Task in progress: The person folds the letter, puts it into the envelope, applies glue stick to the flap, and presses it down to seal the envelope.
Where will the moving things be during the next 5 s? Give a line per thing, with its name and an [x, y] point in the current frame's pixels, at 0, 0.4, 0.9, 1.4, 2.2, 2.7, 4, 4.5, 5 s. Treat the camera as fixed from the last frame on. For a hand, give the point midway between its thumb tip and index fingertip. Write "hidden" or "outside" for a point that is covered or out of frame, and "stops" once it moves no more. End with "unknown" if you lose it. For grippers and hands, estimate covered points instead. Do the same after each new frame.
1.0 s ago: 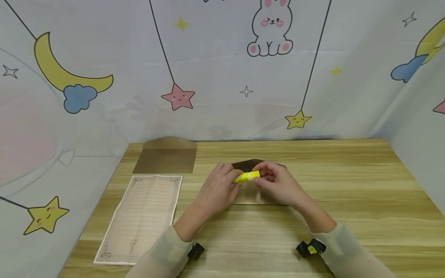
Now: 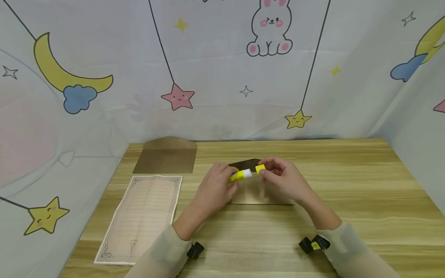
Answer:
yellow glue stick: [239, 176] [233, 173] [231, 171] [229, 169] [229, 167] [234, 169] stops
yellow glue stick cap: [260, 168] [283, 157] [312, 157] [315, 159] stops
left hand: [234, 177] [231, 174] [229, 169] [226, 168] [226, 166] [231, 168] stops
right hand: [255, 168] [276, 155] [304, 154] [308, 157] [272, 155] [242, 175] stops

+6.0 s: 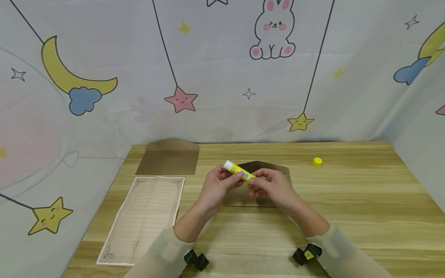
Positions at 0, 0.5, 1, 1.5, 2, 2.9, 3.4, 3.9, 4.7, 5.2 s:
yellow glue stick: [239, 171] [239, 171] [238, 172] [239, 171] [238, 171] [240, 171] [253, 164] [275, 165] [281, 174] [274, 175]
left hand: [236, 171] [234, 171] [236, 171] [235, 171] [235, 171] [237, 171] [234, 169] [232, 172] [238, 182] [237, 184]
right hand: [245, 179] [245, 179] [245, 178] [245, 179] [244, 178] [244, 175] [256, 167] [276, 163] [279, 168] [270, 170]

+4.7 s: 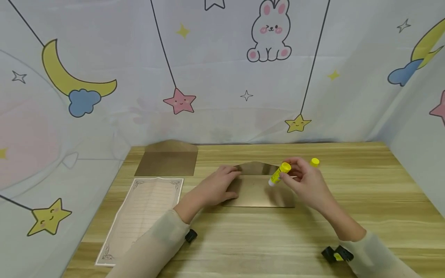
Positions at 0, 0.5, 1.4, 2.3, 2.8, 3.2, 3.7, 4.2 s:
yellow glue stick: [279, 174] [272, 175] [250, 177] [263, 178] [260, 177] [247, 178] [255, 177] [266, 177]
right hand: [276, 169] [268, 171] [245, 174] [258, 172] [254, 173] [243, 174] [249, 173] [260, 173]

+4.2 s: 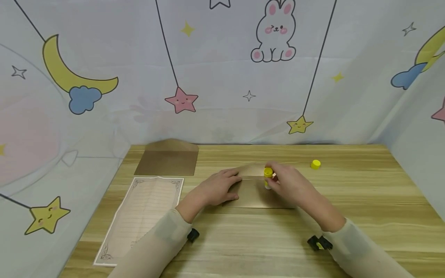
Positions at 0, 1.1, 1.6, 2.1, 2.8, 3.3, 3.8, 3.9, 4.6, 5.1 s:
yellow glue stick: [268, 178] [258, 175] [268, 167] [263, 162] [252, 161] [247, 160] stops
right hand: [261, 174] [254, 169] [269, 159] [269, 160] [259, 166] [256, 166] [255, 169] stops

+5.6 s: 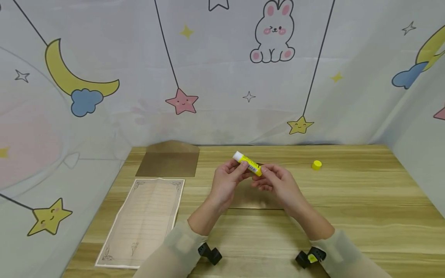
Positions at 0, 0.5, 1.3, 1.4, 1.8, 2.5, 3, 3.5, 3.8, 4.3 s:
yellow glue stick: [248, 163] [249, 163] [249, 163] [249, 163] [248, 164] [248, 164] [247, 164] [238, 162] [234, 163] [232, 167]
left hand: [244, 161] [244, 161] [244, 161] [244, 161] [244, 162] [244, 162] [244, 161] [235, 157] [233, 159] [234, 164]
right hand: [255, 168] [254, 171] [254, 171] [254, 170] [254, 171] [255, 170] [252, 173] [263, 169] [281, 160] [301, 157]

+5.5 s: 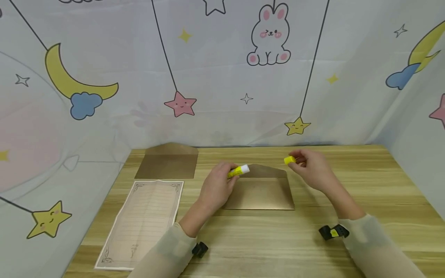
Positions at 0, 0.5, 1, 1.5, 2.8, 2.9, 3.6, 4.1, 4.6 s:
yellow glue stick: [237, 171] [242, 173] [245, 174] stops
yellow glue stick cap: [289, 160] [266, 166] [261, 170] [258, 172] [256, 173] stops
left hand: [234, 172] [239, 173] [241, 175] stops
right hand: [284, 160] [262, 166] [256, 170] [255, 172] [253, 174] stops

